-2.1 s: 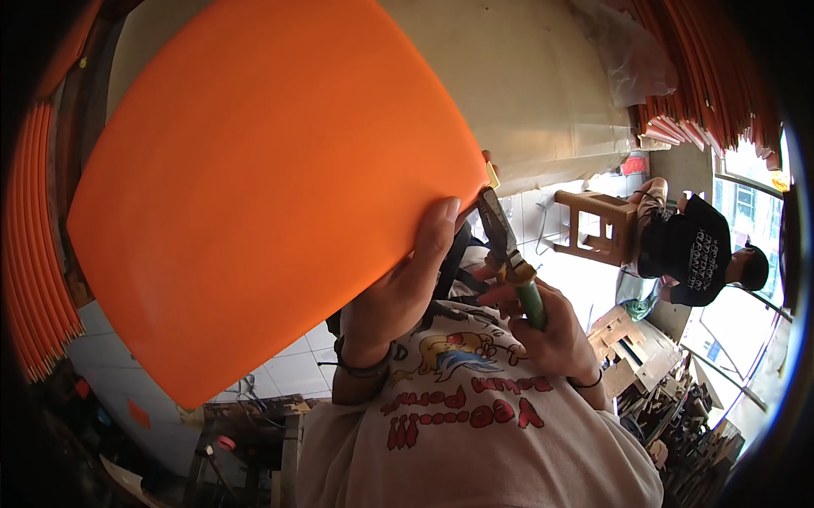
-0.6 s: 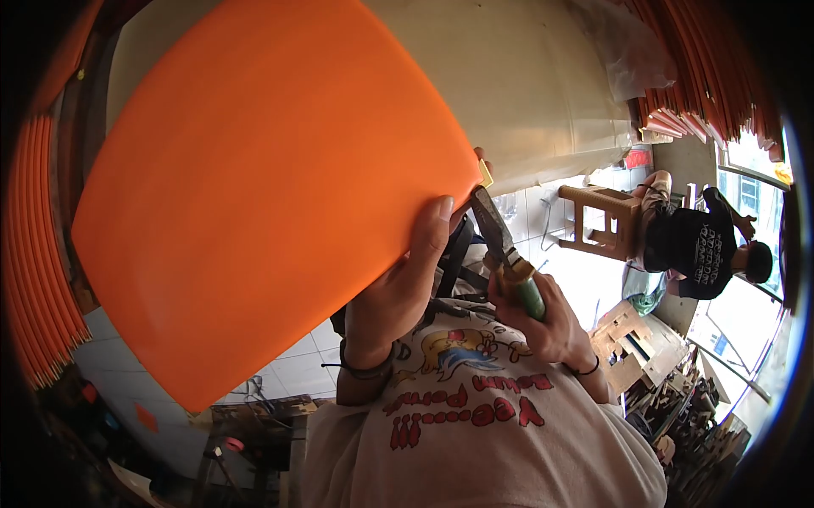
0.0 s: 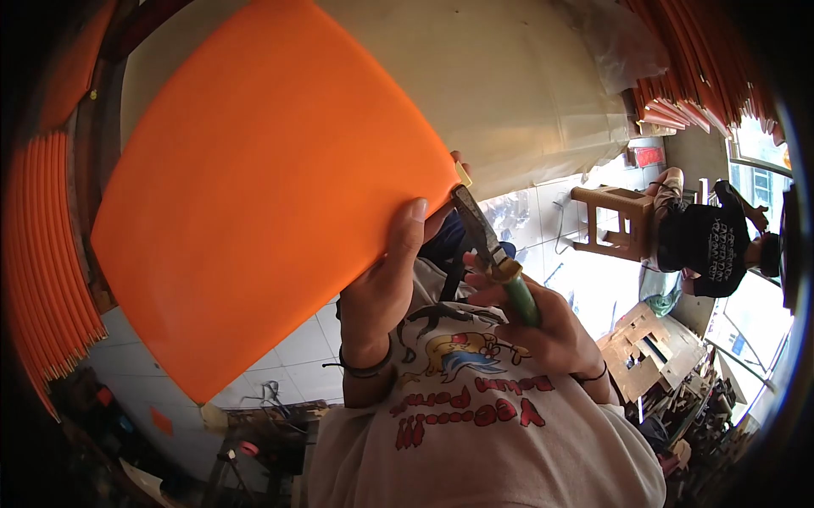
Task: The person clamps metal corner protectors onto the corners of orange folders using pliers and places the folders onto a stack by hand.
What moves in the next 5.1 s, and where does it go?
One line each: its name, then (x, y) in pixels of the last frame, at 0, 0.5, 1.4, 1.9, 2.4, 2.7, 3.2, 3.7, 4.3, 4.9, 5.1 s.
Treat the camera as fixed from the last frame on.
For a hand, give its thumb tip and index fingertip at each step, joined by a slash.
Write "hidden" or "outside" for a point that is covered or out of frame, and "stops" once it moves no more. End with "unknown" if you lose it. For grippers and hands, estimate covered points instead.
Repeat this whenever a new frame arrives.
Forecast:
right hand: (509, 332)/(477, 297) (515, 316)/(487, 288) (507, 304)/(495, 281) (505, 322)/(480, 297) (507, 308)/(489, 278) (501, 305)/(486, 278) (504, 326)/(479, 286) (506, 330)/(474, 293) (509, 320)/(480, 283) (498, 312)/(484, 284) (494, 314)/(484, 285)

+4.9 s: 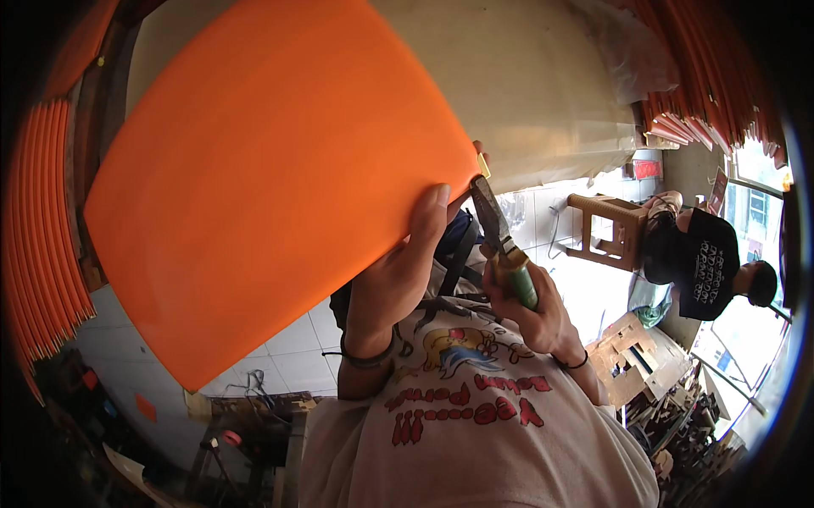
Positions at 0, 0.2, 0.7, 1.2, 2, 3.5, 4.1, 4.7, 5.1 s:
orange folder with gold corners: (273, 181) (273, 181) (269, 181) (269, 177) (251, 180) (309, 179) (324, 190) (319, 197) (317, 192)
green-handled pliers: (506, 246) (505, 247) (506, 251) (509, 249) (509, 242) (497, 304) (476, 320) stops
right hand: (504, 307)/(491, 279) (502, 308)/(492, 280) (499, 321)/(478, 287) (506, 294)/(499, 271) (511, 316)/(491, 283) (507, 352)/(490, 346) (492, 368)/(458, 352) (488, 368)/(454, 348) (496, 359)/(463, 348)

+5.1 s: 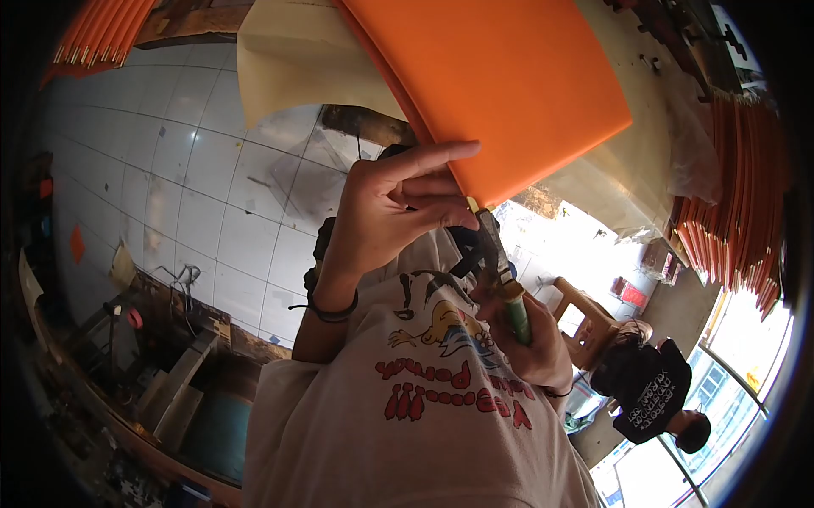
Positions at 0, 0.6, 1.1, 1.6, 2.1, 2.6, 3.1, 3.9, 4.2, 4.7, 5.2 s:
right hand: (501, 332)/(481, 302) (491, 325)/(488, 292) (485, 316)/(479, 288) (506, 322)/(503, 280) (501, 333)/(479, 306) (505, 324)/(492, 292) (488, 328)/(484, 295) (516, 324)/(485, 291) (510, 320)/(491, 287) (500, 319)/(497, 289) (509, 320)/(499, 308)

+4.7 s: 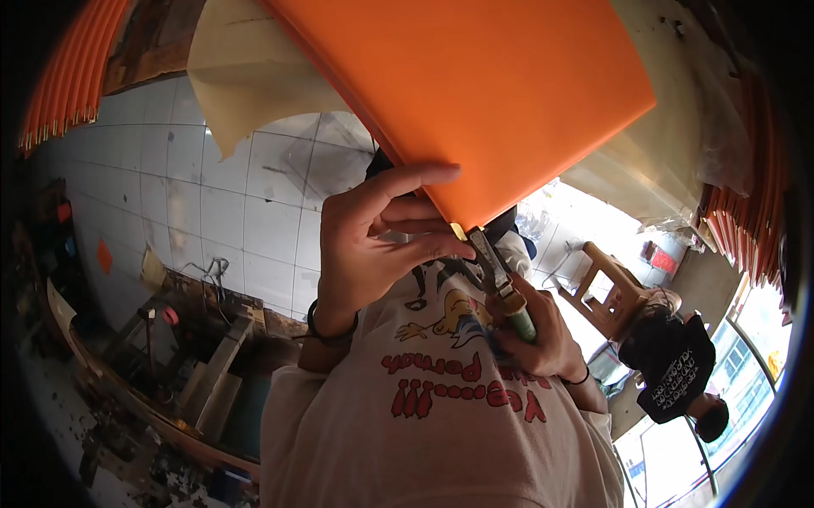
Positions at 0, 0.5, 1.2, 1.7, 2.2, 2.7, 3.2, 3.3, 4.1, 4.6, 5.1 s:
orange folder with gold corners: (472, 69) (479, 66) (478, 70) (477, 71) (476, 44) (464, 4) (457, 8) (441, 29) (499, 63) (534, 67) (513, 57)
green-handled pliers: (505, 290) (504, 287) (508, 284) (508, 281) (512, 275) (545, 285) (577, 264) (578, 260) (622, 259) (591, 266) (590, 265)
left hand: (455, 239)/(448, 166) (469, 248)/(451, 166) (476, 243)/(449, 165) (470, 248)/(450, 168) (441, 213)/(426, 137) (372, 69)/(303, 7) (371, 102)/(310, 82) (338, 136)/(279, 129) (505, 190)/(488, 130) (577, 154)/(597, 138) (599, 171)/(609, 163)
right hand: (502, 331)/(499, 301) (513, 330)/(500, 320) (514, 333)/(499, 285) (503, 321)/(500, 291) (506, 332)/(496, 277) (529, 334)/(521, 300) (547, 311)/(545, 282) (547, 304)/(546, 275) (585, 299)/(588, 283) (561, 318)/(569, 314) (568, 318)/(569, 313)

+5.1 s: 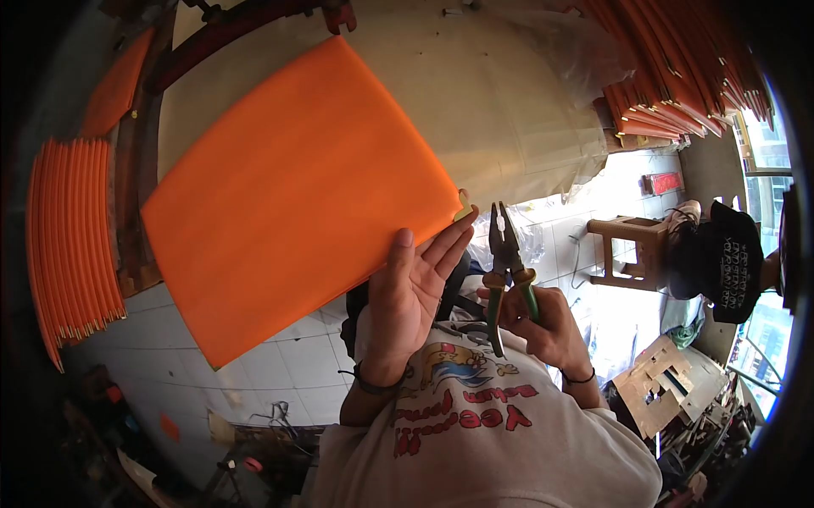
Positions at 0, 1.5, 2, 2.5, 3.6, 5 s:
right hand: (513, 325)/(512, 321) (504, 346)/(487, 289) (503, 349)/(485, 301) (513, 331)/(510, 321) (507, 326)/(499, 308) (514, 321)/(507, 308)

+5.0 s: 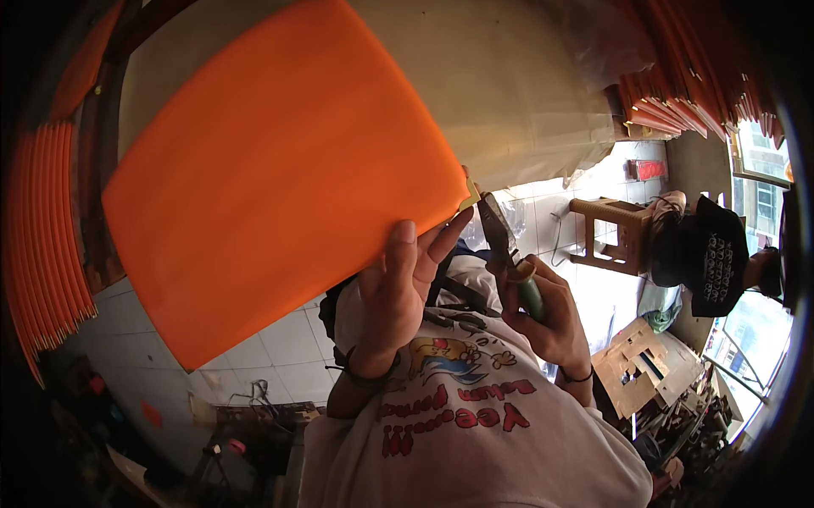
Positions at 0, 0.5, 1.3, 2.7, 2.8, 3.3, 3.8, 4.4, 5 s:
orange folder with gold corners: (280, 180) (294, 170) (290, 172) (273, 180) (273, 181) (274, 185) (270, 187) stops
green-handled pliers: (511, 259) (518, 253) (495, 259) (501, 262) (503, 260) (501, 261) (494, 269) (495, 272) (501, 266)
right hand: (513, 315)/(507, 301) (524, 308)/(513, 294) (498, 318)/(480, 280) (492, 305)/(485, 285) (493, 303)/(486, 285) (496, 327)/(475, 291) (501, 322)/(479, 292) (483, 330)/(469, 296) (490, 332)/(472, 290)

